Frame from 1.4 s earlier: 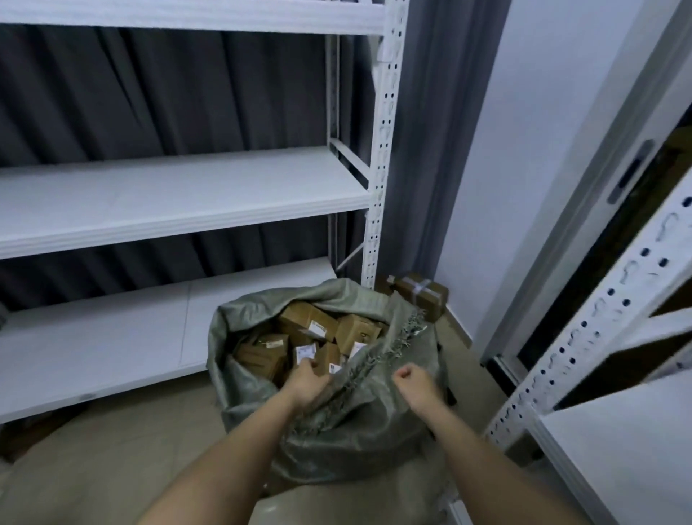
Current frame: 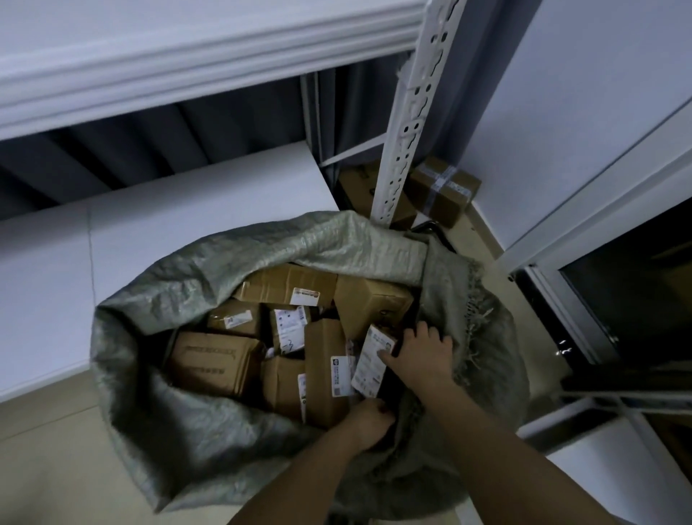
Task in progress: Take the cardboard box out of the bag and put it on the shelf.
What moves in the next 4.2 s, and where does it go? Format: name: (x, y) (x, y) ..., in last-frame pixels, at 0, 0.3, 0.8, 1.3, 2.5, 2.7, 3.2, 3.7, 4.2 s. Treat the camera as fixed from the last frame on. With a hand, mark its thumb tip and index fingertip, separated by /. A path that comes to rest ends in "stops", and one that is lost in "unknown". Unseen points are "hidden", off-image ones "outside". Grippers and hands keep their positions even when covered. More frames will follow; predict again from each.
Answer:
small cardboard box with white label, marked 6-2: (375, 360) (371, 365) (369, 377) (363, 292) hidden hidden hidden hidden hidden
left hand: (388, 412)/(391, 421) (366, 399)/(374, 397) (354, 391)/(352, 388) (333, 302)/(325, 295) unknown
right hand: (380, 345)/(408, 328) (371, 352)/(399, 332) (364, 376)/(389, 328) (377, 287)/(432, 250) unknown

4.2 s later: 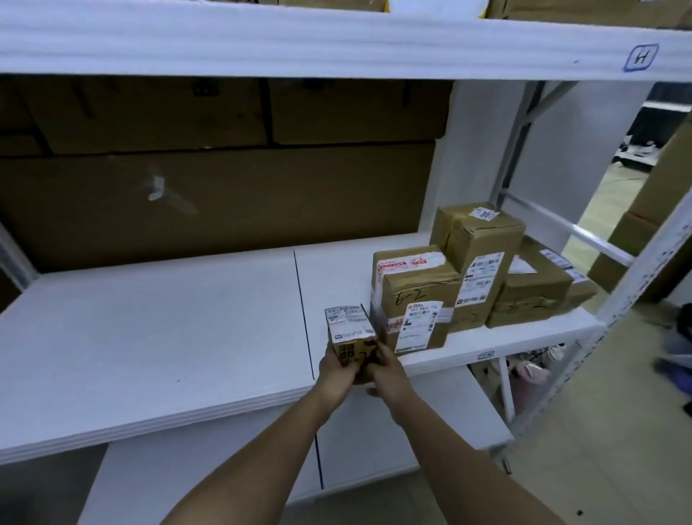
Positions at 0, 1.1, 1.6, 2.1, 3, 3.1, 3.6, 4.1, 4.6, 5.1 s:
small cardboard box with white label, marked 6-2: (353, 336) (354, 318) stops
left hand: (359, 362)/(349, 341) (347, 346)/(341, 333) (347, 340)/(342, 324) (335, 355)/(322, 337) outside outside outside outside outside outside
right hand: (368, 368)/(365, 340) (369, 348)/(370, 359) (370, 345)/(371, 357) (356, 366)/(355, 371) outside outside outside outside outside outside

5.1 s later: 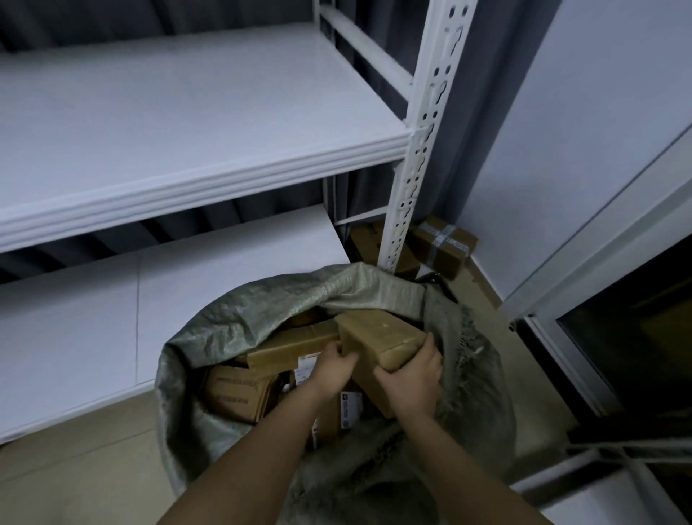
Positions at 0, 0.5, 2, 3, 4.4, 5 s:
taped cardboard box marked 6-1: (381, 349) (362, 338) hidden hidden hidden hidden
left hand: (362, 345)/(349, 340) (317, 286)/(356, 335) unknown
right hand: (372, 363)/(432, 332) (327, 401)/(324, 298) unknown

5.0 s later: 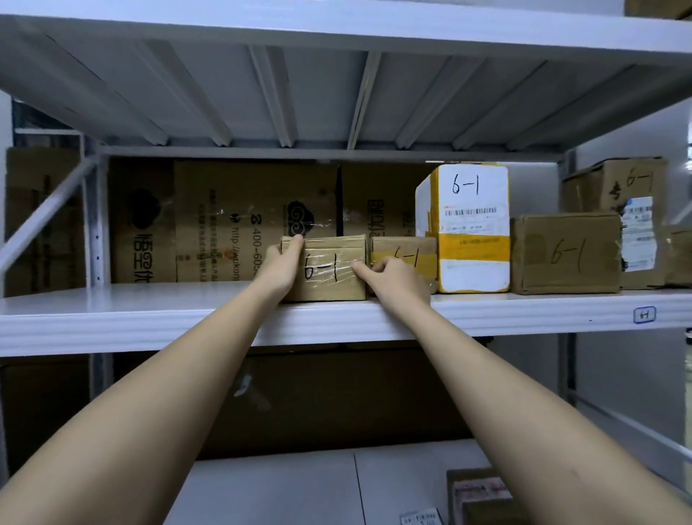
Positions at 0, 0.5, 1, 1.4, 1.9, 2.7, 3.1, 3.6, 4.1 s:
taped cardboard box marked 6-1: (327, 268) (327, 269) (325, 268) (323, 267) (302, 271) hidden hidden hidden hidden
left hand: (300, 233)/(283, 244) (308, 254)/(278, 254) (307, 258)/(279, 258) (279, 251)/(263, 245) (25, 284)/(42, 278) unknown
right hand: (354, 258)/(372, 277) (357, 266)/(374, 288) (365, 273)/(374, 288) (358, 244)/(358, 262) (101, 285)/(106, 299) unknown

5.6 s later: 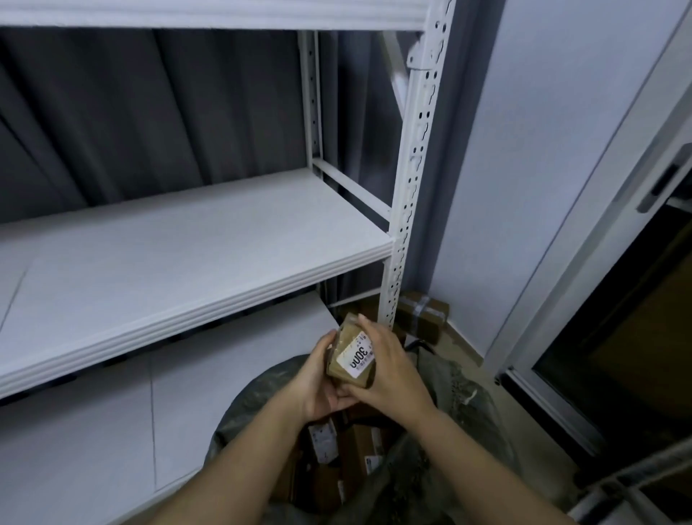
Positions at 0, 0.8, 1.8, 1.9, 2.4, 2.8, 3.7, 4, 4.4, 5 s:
long narrow cardboard box marked 6-1: (353, 353) (367, 334) (358, 301) (366, 306) (466, 347) outside hidden hidden hidden hidden
left hand: (341, 332)/(364, 356) (363, 375)/(333, 327) (335, 279)/(374, 295) (349, 279)/(385, 301) (460, 337)/(464, 293) outside/(682, 411) unknown
right hand: (339, 385)/(358, 312) (365, 352)/(381, 315) (364, 345)/(374, 292) (395, 310)/(398, 291) (491, 339)/(460, 343) outside unknown

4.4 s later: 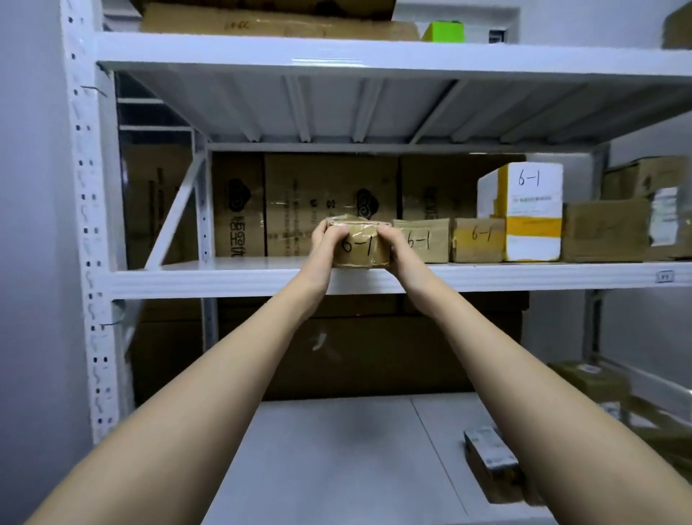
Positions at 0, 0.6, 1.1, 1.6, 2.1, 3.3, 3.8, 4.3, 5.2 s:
long narrow cardboard box marked 6-1: (360, 242) (375, 252) (371, 251) (373, 249) (372, 250) hidden hidden hidden hidden
left hand: (349, 226)/(349, 225) (366, 227)/(355, 233) (366, 243)/(350, 244) (366, 245)/(355, 252) (365, 246)/(352, 256) outside outside outside unknown
right hand: (377, 225)/(355, 230) (380, 237)/(383, 238) (383, 249)/(388, 258) (390, 250)/(397, 257) (396, 245)/(399, 253) outside outside outside outside

